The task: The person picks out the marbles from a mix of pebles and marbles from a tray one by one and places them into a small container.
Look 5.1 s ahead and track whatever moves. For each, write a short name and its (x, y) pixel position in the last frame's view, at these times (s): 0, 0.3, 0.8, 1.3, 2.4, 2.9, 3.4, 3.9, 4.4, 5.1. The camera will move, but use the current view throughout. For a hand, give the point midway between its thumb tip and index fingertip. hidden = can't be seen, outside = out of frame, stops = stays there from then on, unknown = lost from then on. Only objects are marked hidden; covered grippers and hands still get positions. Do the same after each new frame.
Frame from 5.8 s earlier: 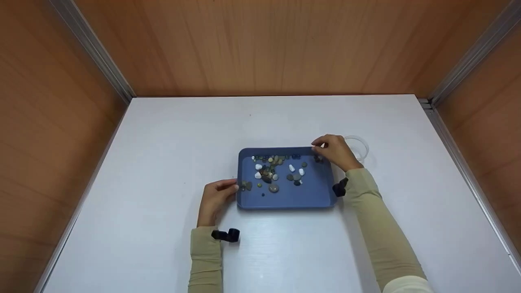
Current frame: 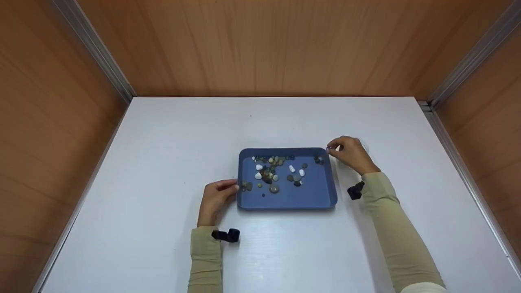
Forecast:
blue glass marble: (329, 150) (333, 149) (342, 148) (348, 149) hidden hidden hidden hidden hidden hidden
right hand: (324, 150) (329, 149) (337, 148) (344, 148) (350, 150) (349, 151) (344, 149) (338, 147) (328, 146) (313, 145)

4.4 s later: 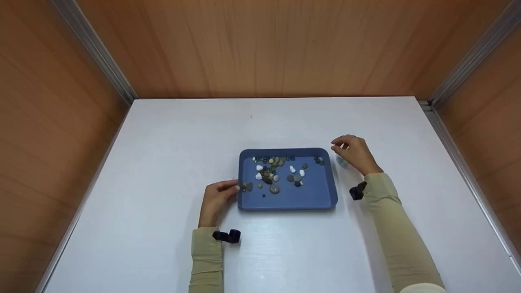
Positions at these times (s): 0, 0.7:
right hand: (328, 146) (313, 146)

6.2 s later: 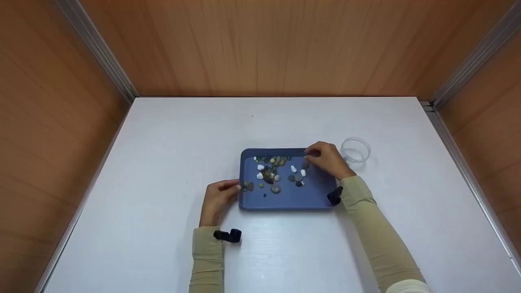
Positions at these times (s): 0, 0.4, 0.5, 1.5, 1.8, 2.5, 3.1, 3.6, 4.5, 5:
blue glass marble: (307, 155) (312, 154) (315, 153) (336, 147) (343, 146) (352, 145) (354, 144) (355, 152) hidden hidden
right hand: (302, 156) (309, 153) (311, 153) (332, 147) (339, 147) (349, 148) (351, 145) (352, 145) (345, 146) (337, 145)

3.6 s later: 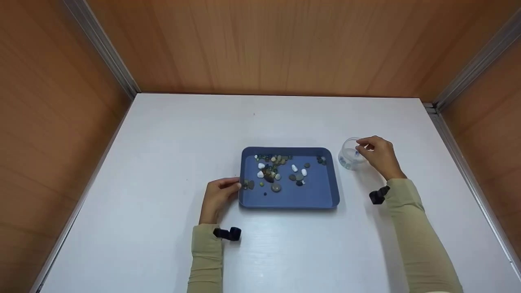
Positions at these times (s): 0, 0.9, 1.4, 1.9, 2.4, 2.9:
right hand: (354, 145) (347, 146) (339, 145) (325, 144) (316, 144) (304, 147)

